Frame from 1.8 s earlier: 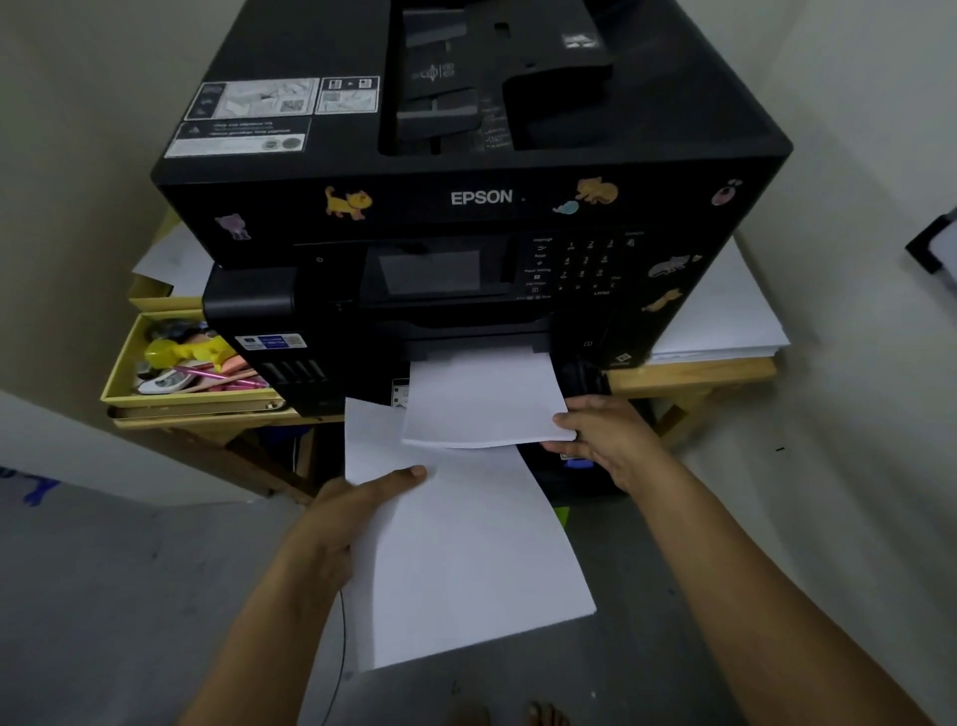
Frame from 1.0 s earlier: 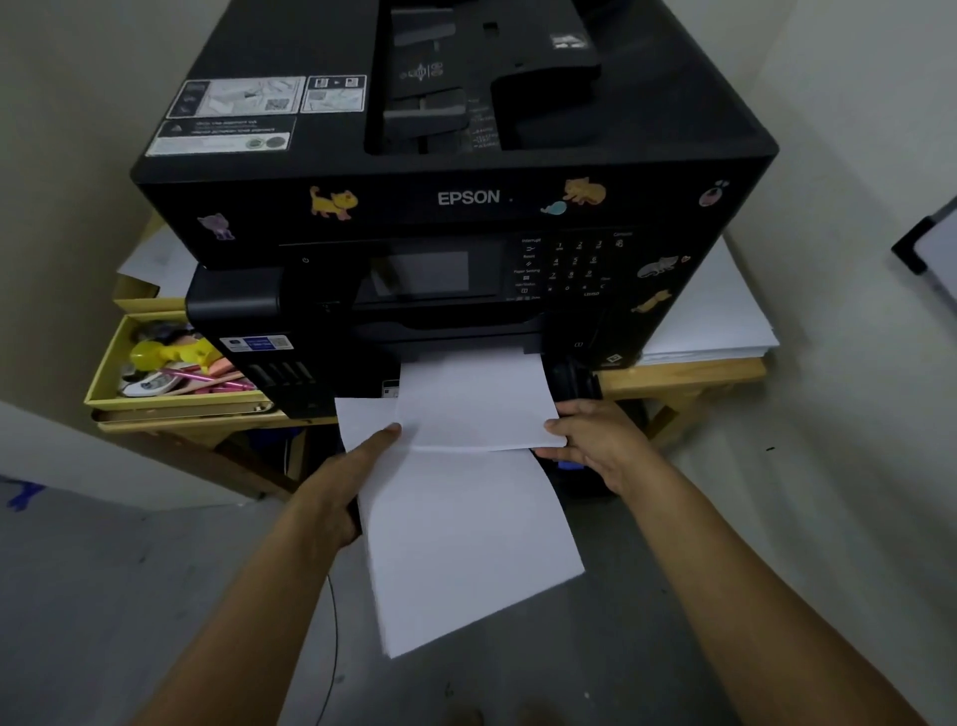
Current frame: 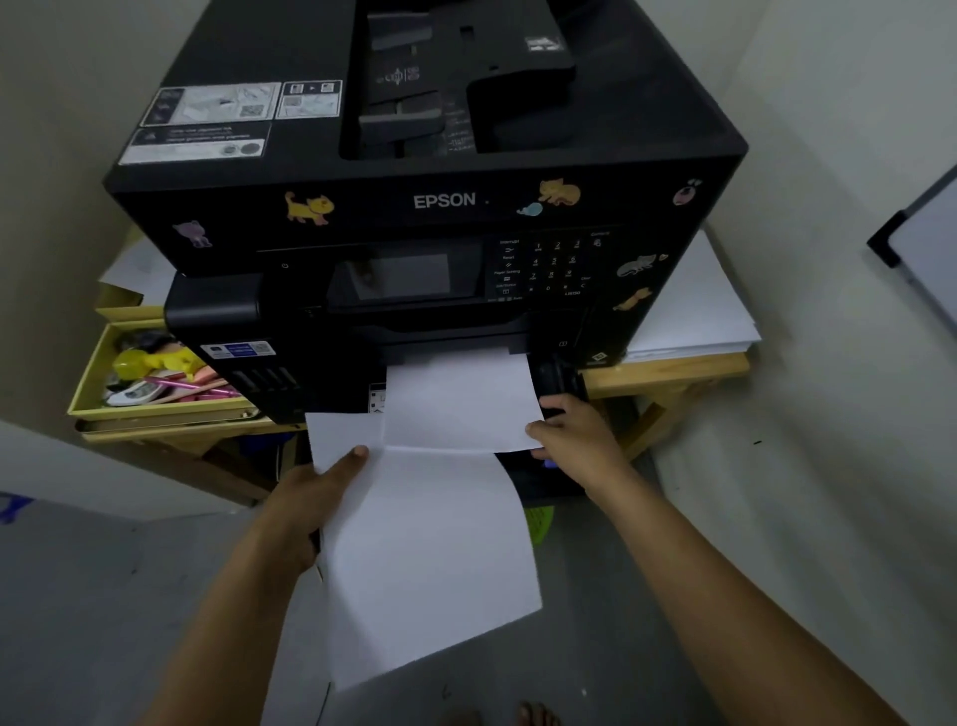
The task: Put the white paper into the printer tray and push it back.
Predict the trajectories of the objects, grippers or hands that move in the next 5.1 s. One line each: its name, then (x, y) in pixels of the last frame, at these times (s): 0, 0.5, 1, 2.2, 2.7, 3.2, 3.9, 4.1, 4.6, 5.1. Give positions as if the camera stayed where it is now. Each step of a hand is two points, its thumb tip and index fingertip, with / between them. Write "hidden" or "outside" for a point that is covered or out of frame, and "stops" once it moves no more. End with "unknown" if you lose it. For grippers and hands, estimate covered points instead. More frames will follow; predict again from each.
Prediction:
white paper stack: (426, 542) (359, 581) (319, 604) (334, 570) (383, 560) (410, 535) (422, 526) (424, 522) (423, 442) (422, 404)
black printer paper tray: (526, 476) (526, 476) (526, 476) (526, 476) (441, 484) (456, 476) (467, 470) (466, 468) (467, 399) (465, 360)
left hand: (370, 447)/(364, 467) (315, 492)/(313, 507) (268, 511)/(266, 537) (313, 521)/(301, 554) (381, 537)/(355, 542) (382, 512)/(390, 472) (388, 527)/(384, 494) (371, 537)/(378, 499) (374, 452)/(371, 433) (386, 416)/(380, 402)
right hand: (531, 427)/(535, 405) (523, 448)/(535, 399) (522, 445)/(533, 400) (532, 442)/(536, 411) (515, 468)/(524, 424) (526, 504)/(539, 461) (527, 498)/(538, 459) (527, 493)/(539, 455) (515, 420)/(529, 387) (508, 382)/(536, 361)

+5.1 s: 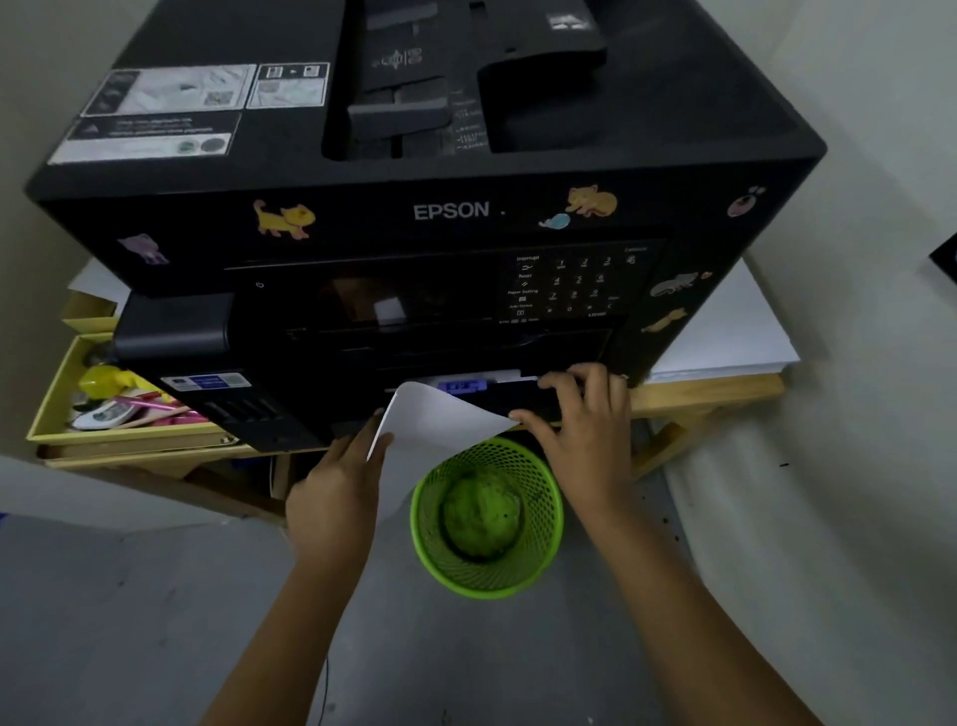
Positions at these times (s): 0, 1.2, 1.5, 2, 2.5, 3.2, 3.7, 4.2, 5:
white paper stack: (423, 434) (424, 443) (425, 425) (424, 424) (390, 475) (348, 467) (365, 454) (404, 445) (403, 450)
black printer paper tray: (473, 394) (496, 376) (492, 359) (488, 355) (459, 358) stops
black printer paper tray: hidden hidden hidden hidden (474, 386) (474, 386) (474, 386) (494, 383) (491, 377)
left hand: (382, 449)/(376, 431) (380, 423)/(373, 423) (383, 401)/(378, 404) (388, 406)/(385, 402) (358, 460)/(355, 456) (304, 451)/(305, 462) (327, 430)/(320, 422) (387, 401)/(376, 383) (385, 407)/(367, 397)
right hand: (519, 410)/(552, 386) (543, 407)/(546, 417) (536, 388)/(541, 397) (538, 388)/(539, 393) (522, 399)/(519, 391) (511, 360)/(498, 368) (503, 362)/(497, 366) (506, 360)/(497, 369) (507, 359)/(498, 381)

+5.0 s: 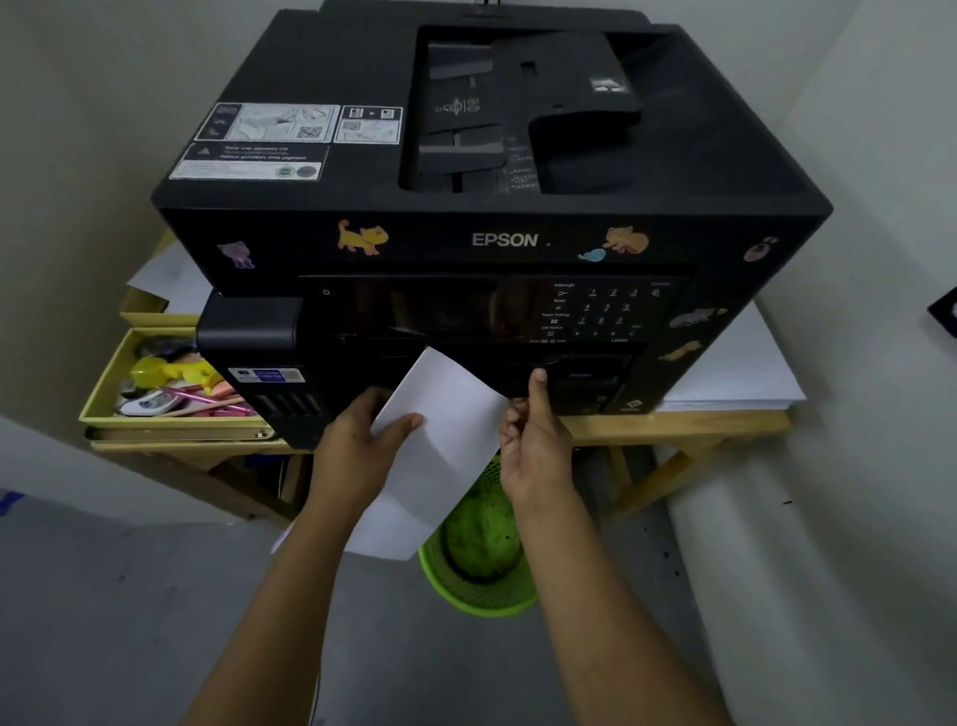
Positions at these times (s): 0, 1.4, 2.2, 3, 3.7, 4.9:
white paper stack: (431, 454) (428, 475) (414, 525) (415, 617) (419, 611) (474, 439)
black printer paper tray: (516, 392) (500, 402) (496, 429) (499, 475) (511, 469) hidden
left hand: (418, 412)/(401, 401) (418, 430)/(403, 384) (414, 476)/(399, 459) (409, 567)/(400, 521) (379, 588)/(376, 581) (404, 468)/(402, 432)
right hand: (533, 376)/(522, 396) (546, 429)/(548, 408) (538, 478)/(544, 451) (551, 559)/(555, 531) (584, 537)/(573, 507) (560, 473)/(563, 421)

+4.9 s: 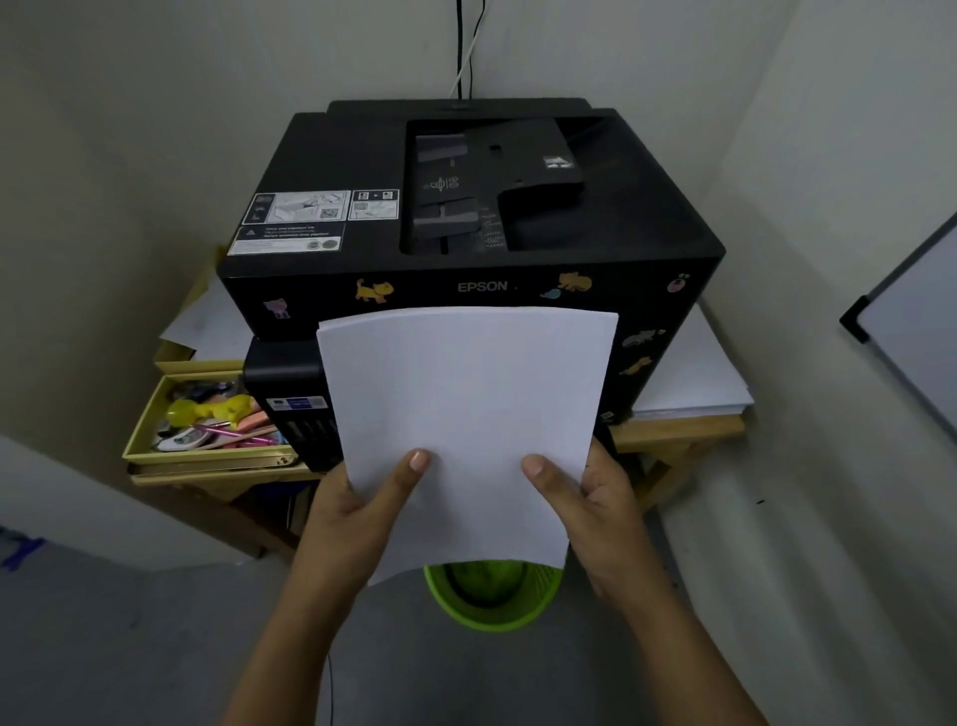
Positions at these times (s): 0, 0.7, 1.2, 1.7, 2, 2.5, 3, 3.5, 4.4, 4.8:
white paper stack: (467, 437) (489, 550) (499, 547) (499, 522) (496, 509) (498, 507) (490, 488) (486, 474) (485, 462) (485, 460)
left hand: (415, 460)/(411, 435) (418, 498)/(419, 480) (434, 490)/(437, 488) (435, 465)/(429, 463) (432, 464)/(433, 454) (429, 473)/(425, 451) (422, 452)/(422, 439) (422, 433)/(419, 416) (426, 423)/(422, 410) (411, 472)/(401, 448)
right hand: (534, 460)/(534, 421) (561, 495)/(551, 474) (565, 505)/(553, 482) (558, 476)/(547, 462) (559, 468)/(544, 466) (560, 471)/(547, 453) (548, 457)/(535, 452) (543, 439)/(532, 434) (552, 424)/(555, 419) (566, 476)/(564, 457)

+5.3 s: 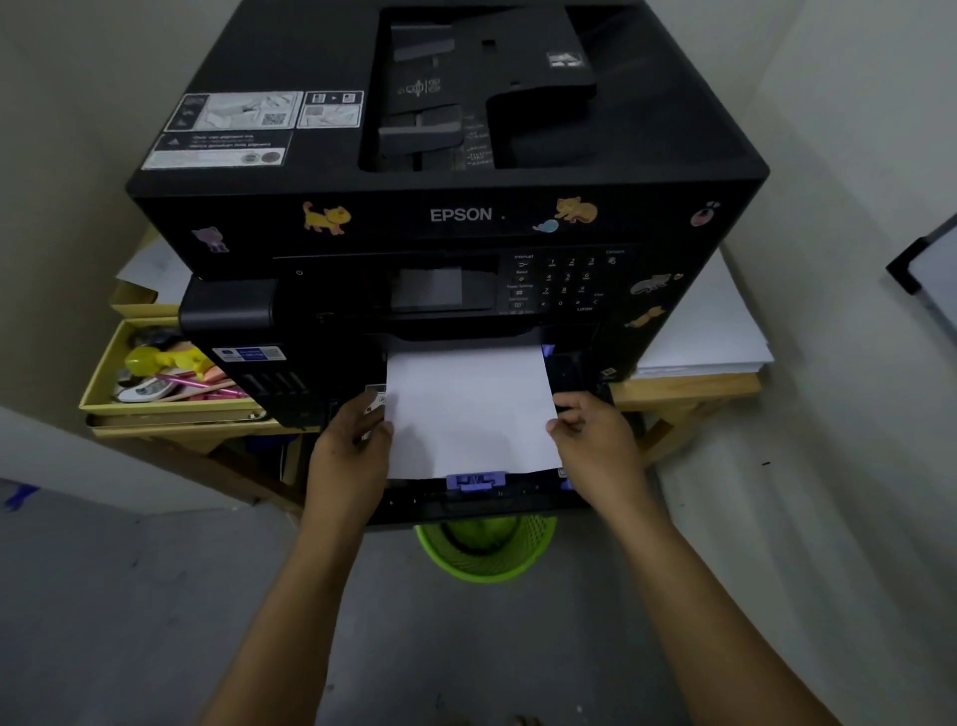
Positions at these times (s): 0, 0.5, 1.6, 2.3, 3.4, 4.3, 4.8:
white paper stack: (470, 410) (472, 409) (465, 410) (467, 401) (464, 405) (460, 367) (460, 367)
black printer paper tray: (474, 488) (474, 488) (474, 488) (474, 488) (474, 488) (459, 464) (465, 398)
left hand: (383, 423)/(373, 390) (399, 442)/(372, 403) (428, 483)/(421, 423) (425, 460)/(412, 397) (413, 458)/(415, 412) (407, 511)/(404, 482) (409, 441)/(399, 417)
right hand: (559, 420)/(551, 399) (555, 441)/(564, 406) (512, 467)/(497, 410) (522, 440)/(531, 392) (533, 439)/(544, 395) (536, 498)/(535, 472) (526, 435)/(527, 411)

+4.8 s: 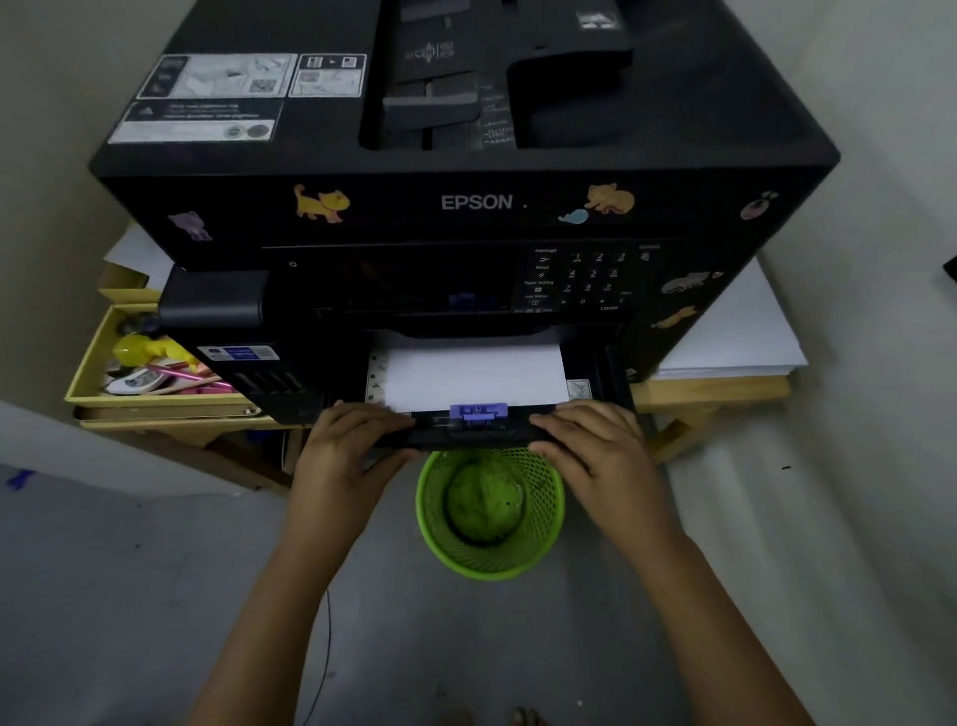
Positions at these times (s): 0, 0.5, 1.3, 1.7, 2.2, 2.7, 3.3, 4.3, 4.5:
black printer paper tray: (478, 418) (478, 400) (476, 398) (474, 387) (473, 374) (473, 367) (474, 366) (473, 359) (471, 358)
left hand: (413, 448)/(403, 421) (410, 432)/(402, 406) (406, 432)/(384, 393) (406, 420)/(393, 387) (408, 397)/(391, 366) (400, 379)/(373, 324) (404, 376)/(374, 325) (406, 368)/(370, 317) (406, 357)/(367, 316)
right hand: (540, 444)/(541, 417) (536, 425)/(540, 397) (534, 421)/(564, 382) (530, 408)/(550, 377) (533, 387)/(560, 354) (531, 375)/(572, 322) (530, 370)/(573, 318) (534, 359)/(572, 318) (532, 347)/(569, 319)

